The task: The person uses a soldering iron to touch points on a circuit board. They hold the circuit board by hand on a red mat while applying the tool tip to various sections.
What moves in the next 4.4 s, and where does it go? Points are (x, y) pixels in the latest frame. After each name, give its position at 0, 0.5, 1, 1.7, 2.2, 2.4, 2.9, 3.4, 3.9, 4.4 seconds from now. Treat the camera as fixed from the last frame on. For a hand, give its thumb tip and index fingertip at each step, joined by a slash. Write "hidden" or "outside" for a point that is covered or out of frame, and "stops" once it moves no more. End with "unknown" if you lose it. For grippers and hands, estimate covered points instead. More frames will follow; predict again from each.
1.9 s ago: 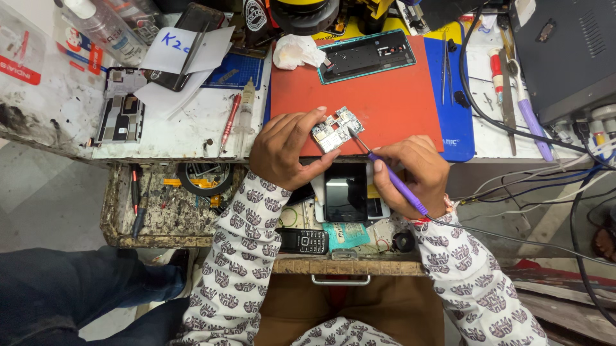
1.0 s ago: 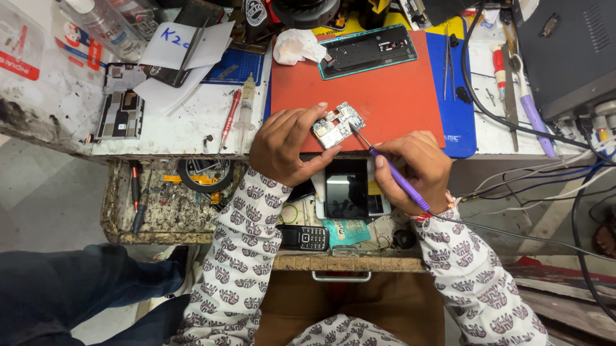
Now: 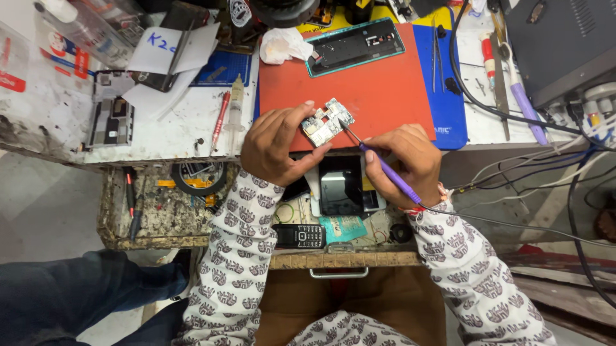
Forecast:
left hand: (328, 144)/(309, 102) (328, 145)/(310, 104) (328, 145)/(308, 104) (327, 146)/(307, 104) (328, 146)/(308, 104) (329, 146)/(309, 105) (309, 140)/(306, 101) (316, 137)/(308, 97) stops
right hand: (370, 151)/(370, 144) (368, 153)/(370, 145) (369, 153)/(370, 145) (368, 152)/(368, 145) (365, 154)/(366, 146) (365, 155)/(366, 147) (371, 158)/(372, 144) (361, 164)/(365, 154) stops

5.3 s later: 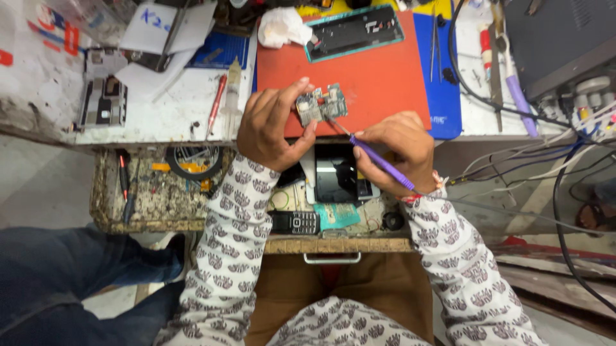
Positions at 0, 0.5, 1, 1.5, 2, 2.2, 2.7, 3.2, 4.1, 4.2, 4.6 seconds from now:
small phone circuit board: (321, 105) (322, 105) (321, 106) (323, 104) (321, 102) (320, 105) (320, 106) (319, 107) (319, 107) (317, 107) (321, 118)
purple-handled soldering iron: (371, 154) (371, 156) (372, 156) (374, 154) (370, 150) (368, 152) (368, 151) (368, 150) (369, 152) (374, 149) (385, 143)
left hand: (311, 121)/(303, 78) (313, 122)/(304, 79) (314, 121)/(306, 79) (313, 120)/(305, 77) (313, 117)/(304, 77) (312, 120)/(302, 79) (312, 120)/(302, 80) (312, 121)/(302, 82) (311, 123)/(303, 82) (314, 123)/(303, 82) (328, 155)/(317, 78)
right hand: (356, 149)/(362, 137) (358, 149)/(363, 138) (358, 150)/(362, 137) (359, 149)/(364, 136) (360, 145)/(363, 132) (357, 147)/(361, 136) (356, 145)/(360, 136) (356, 145)/(361, 135) (357, 145)/(362, 137) (362, 143)/(367, 133) (374, 135)/(378, 125)

